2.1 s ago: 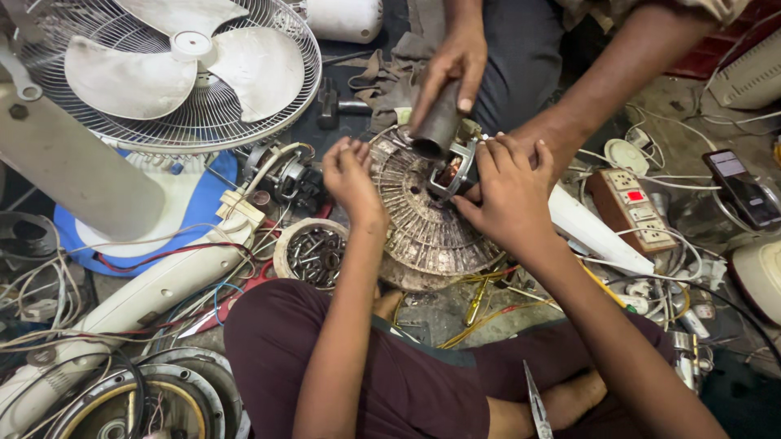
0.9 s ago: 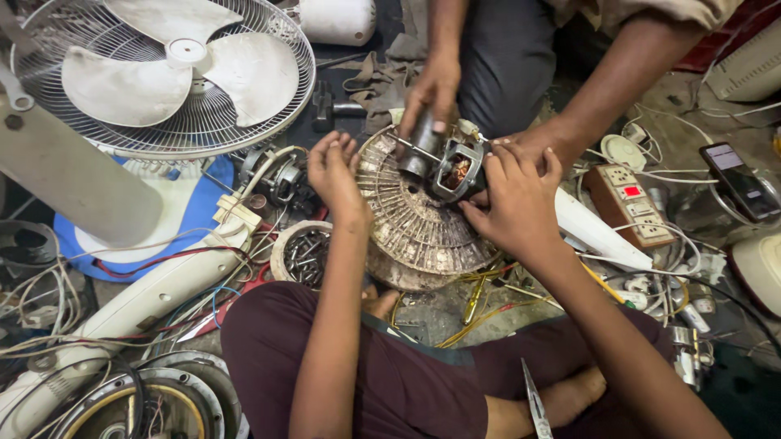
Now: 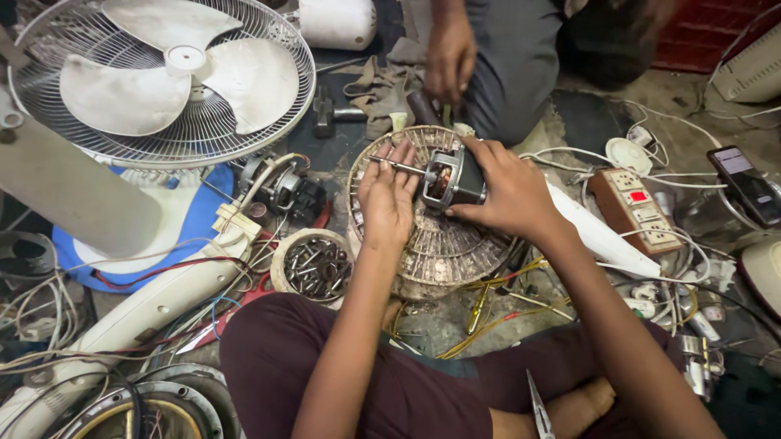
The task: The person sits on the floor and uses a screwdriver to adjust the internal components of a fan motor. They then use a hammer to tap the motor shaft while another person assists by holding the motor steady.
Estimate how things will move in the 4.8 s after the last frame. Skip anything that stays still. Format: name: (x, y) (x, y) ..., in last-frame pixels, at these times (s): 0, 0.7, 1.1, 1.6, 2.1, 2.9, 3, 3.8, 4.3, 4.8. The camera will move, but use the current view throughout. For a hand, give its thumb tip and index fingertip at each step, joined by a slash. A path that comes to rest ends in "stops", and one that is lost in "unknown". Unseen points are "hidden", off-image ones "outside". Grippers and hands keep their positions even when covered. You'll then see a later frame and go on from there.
fan motor with steel shaft: (455, 179) (447, 178) (445, 178) (444, 179) (444, 187) (442, 188) (443, 186) (440, 186) (437, 188) (442, 184)
left hand: (387, 163)/(390, 147) (377, 176)/(387, 159) (370, 164)/(383, 150) (358, 179)/(369, 166) (358, 181)/(371, 168) (358, 183)/(368, 173) (360, 179)/(371, 170) (367, 182)/(376, 158) (366, 196)/(380, 154) (358, 165)/(361, 155)
right hand: (453, 213)/(468, 135) (448, 215)/(462, 137) (448, 213)/(460, 137) (449, 213)/(460, 136) (447, 215)/(456, 137) stops

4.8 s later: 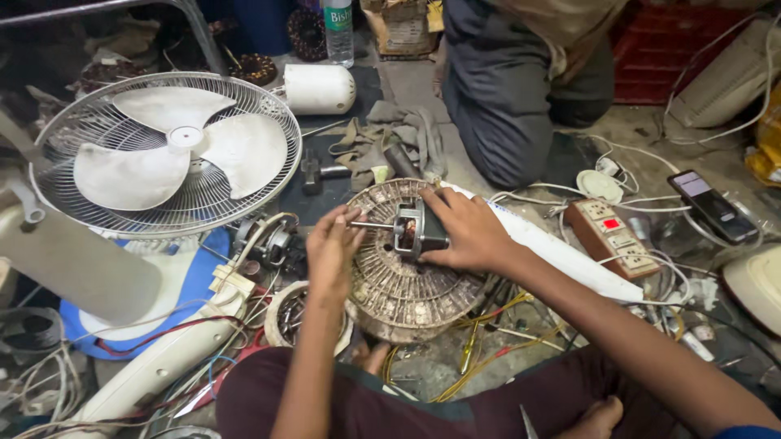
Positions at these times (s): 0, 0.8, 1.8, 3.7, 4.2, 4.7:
left hand: (342, 220)/(345, 210) (359, 213)/(358, 209) (353, 216)/(356, 212) (256, 236)/(264, 232) (249, 232)/(256, 229) (289, 223)/(293, 222)

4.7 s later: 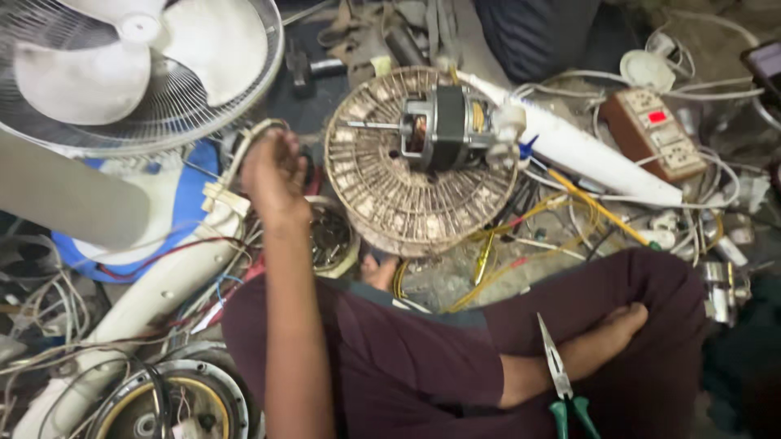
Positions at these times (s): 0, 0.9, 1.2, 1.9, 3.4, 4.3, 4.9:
fan motor with steel shaft: (445, 128) (442, 136) (436, 130) (457, 124) (477, 148) (420, 134) (426, 150)
short dark metal pipe: (406, 49) (406, 49) (406, 49) (400, 46) (586, 138) outside (468, 65)
left hand: (272, 137)/(277, 136) (344, 131)/(344, 122) (345, 128)/(347, 122) (366, 116)/(374, 132) (345, 148)/(383, 170) (345, 106)/(351, 112) (369, 113)/(369, 100)

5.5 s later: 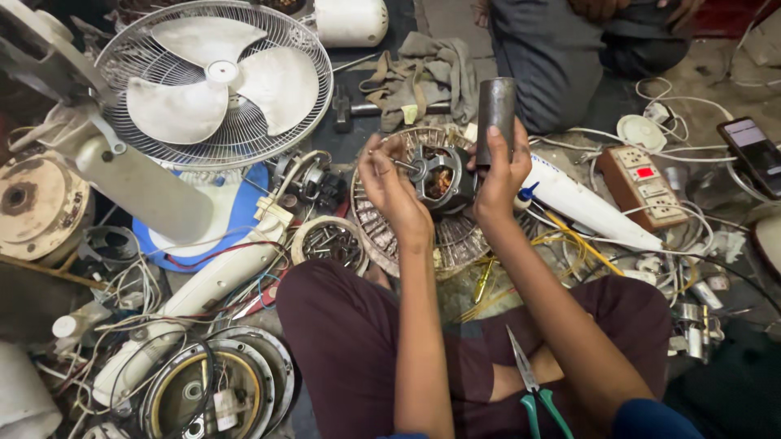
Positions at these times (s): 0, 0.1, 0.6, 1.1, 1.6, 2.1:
short dark metal pipe: (495, 122) (495, 124) (505, 127) (568, 274) (540, 265) (573, 279)
left hand: (385, 157)/(380, 147) (387, 162)/(384, 144) (379, 159)/(379, 147) (377, 153)/(375, 141) (368, 152)/(359, 156) (374, 163)/(377, 148)
right hand: (493, 129)/(504, 109) (496, 128)/(505, 110) (502, 131)/(510, 115) (559, 271)/(575, 262) (534, 255)/(572, 236) (480, 236)/(501, 209)

